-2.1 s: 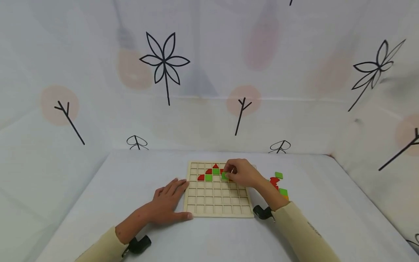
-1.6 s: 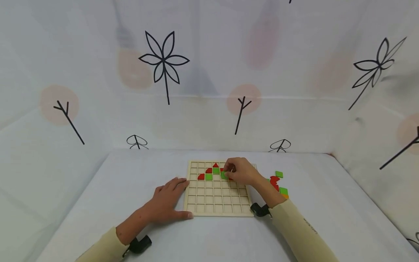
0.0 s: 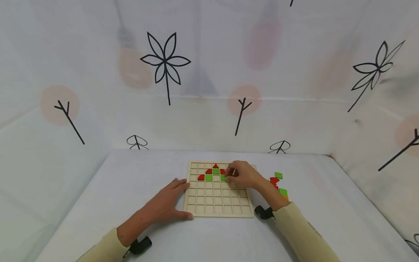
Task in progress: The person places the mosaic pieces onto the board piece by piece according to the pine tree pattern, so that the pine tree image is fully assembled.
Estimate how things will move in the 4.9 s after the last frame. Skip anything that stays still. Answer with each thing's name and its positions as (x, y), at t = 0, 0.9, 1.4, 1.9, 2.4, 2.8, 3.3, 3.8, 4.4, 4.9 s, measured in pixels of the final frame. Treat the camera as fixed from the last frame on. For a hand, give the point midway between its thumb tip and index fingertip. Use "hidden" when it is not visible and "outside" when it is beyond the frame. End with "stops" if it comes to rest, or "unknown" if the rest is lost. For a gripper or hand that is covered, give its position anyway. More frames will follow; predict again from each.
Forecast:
orange square tile: hidden (259, 182) (259, 182) (259, 182) (258, 180) (250, 177) (239, 175) (225, 173) (217, 172) (217, 177)
right hand: (233, 179) (260, 177) (266, 182) (265, 184) (262, 182) (255, 177) (244, 176) (230, 174) (223, 172) (222, 175)

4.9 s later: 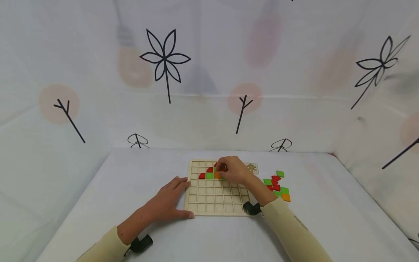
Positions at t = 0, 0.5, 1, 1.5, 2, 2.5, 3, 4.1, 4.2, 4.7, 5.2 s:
red quarter-circle tile: (275, 178) (275, 178) (275, 178) (275, 178) (275, 178) (275, 178) (275, 178) (272, 178) (268, 179) (251, 182) (239, 182)
right hand: (223, 173) (222, 175) (227, 175) (244, 173) (266, 176) (280, 178) (279, 180) (275, 179) (271, 178) (256, 180) (244, 182)

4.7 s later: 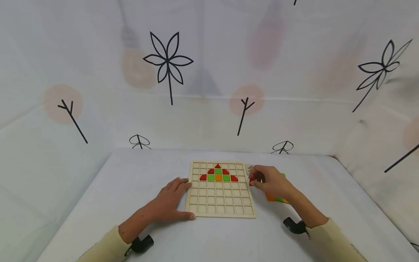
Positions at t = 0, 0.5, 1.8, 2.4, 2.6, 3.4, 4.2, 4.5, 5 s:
red quarter-circle tile: (252, 183) (240, 184) (227, 184) stops
right hand: (257, 182) (246, 184) (232, 182) (234, 184) (234, 184) (256, 183) (275, 180) (277, 185) (277, 188)

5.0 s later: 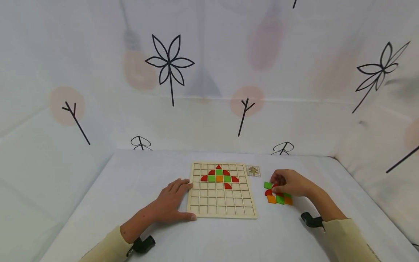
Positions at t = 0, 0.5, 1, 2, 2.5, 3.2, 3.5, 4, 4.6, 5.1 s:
red quarter-circle tile: (275, 184) (274, 182) (268, 182) (240, 185) (225, 183) (215, 183) (213, 184) stops
right hand: (278, 188) (279, 188) (273, 183) (246, 185) (232, 182) (221, 181) (219, 183) (218, 184) (219, 184) (223, 183)

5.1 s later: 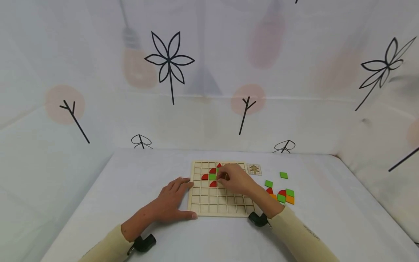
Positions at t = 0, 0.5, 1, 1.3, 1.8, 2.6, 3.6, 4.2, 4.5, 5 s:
green square tile: (269, 183) (269, 183) (269, 183) (269, 183) (269, 183) (268, 184) (264, 181) (251, 181) (243, 180) (232, 182)
right hand: (223, 182) (240, 184) (255, 186) (262, 184) (274, 180) (272, 185) (268, 184) (255, 183) (249, 183) (238, 182)

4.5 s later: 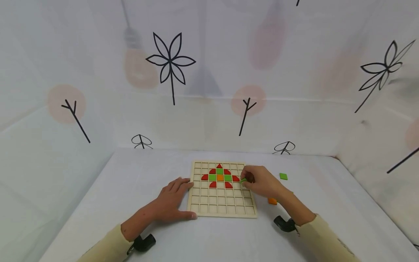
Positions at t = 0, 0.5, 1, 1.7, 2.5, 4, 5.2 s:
green square tile: (243, 180) (232, 182) (221, 183) stops
right hand: (249, 183) (238, 183) (228, 183) (226, 183) (232, 182) (275, 191) (274, 198)

